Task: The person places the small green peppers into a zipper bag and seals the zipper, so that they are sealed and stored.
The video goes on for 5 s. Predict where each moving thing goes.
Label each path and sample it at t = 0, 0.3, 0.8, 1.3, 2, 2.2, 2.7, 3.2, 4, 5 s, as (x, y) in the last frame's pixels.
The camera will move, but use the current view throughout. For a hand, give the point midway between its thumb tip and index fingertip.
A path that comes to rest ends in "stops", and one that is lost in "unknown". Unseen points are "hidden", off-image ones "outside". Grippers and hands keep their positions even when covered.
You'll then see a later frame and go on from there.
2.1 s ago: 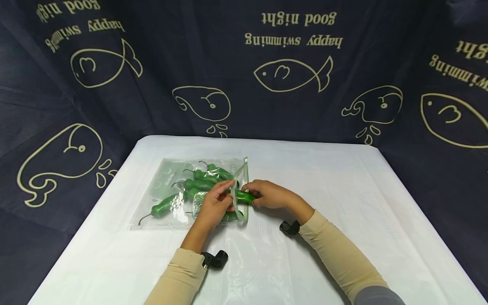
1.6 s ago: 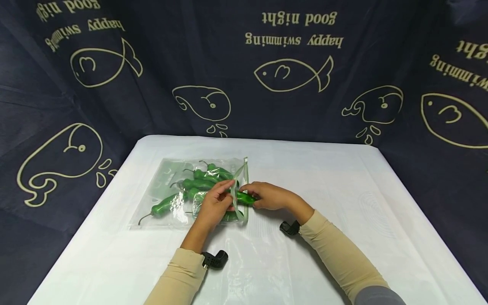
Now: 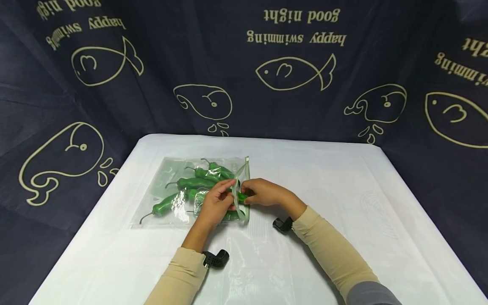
small green pepper: (238, 197) (239, 196) (241, 196) (238, 197) (237, 197) (238, 197) (235, 195) (218, 190) stops
left hand: (235, 188) (236, 188) (235, 188) (235, 188) (235, 188) (235, 188) (235, 188) (236, 189) (243, 195) (253, 224)
right hand: (244, 201) (245, 201) (246, 199) (245, 201) (244, 200) (244, 200) (243, 199) (247, 192) (250, 164) (249, 166)

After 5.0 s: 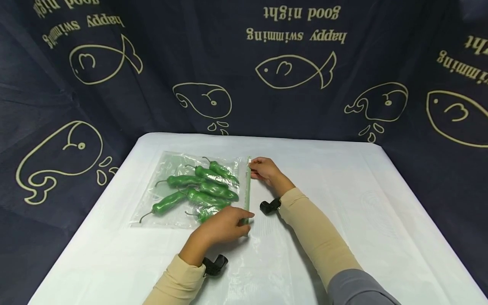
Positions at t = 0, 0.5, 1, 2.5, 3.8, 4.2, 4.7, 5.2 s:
left hand: (252, 223) (245, 189) (242, 154) (245, 160) stops

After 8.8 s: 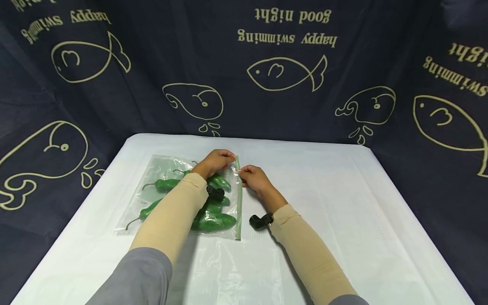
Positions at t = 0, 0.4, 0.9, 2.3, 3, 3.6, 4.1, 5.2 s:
right hand: (239, 173) (239, 175) (239, 177) (240, 184) (240, 186) (240, 189) (240, 191) (240, 199)

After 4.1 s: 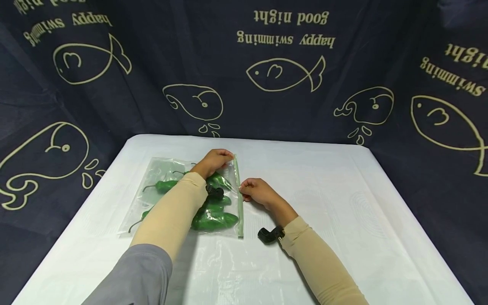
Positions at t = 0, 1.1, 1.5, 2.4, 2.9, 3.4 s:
right hand: (239, 191) (240, 199) (241, 202) (242, 209) (243, 213) (245, 219)

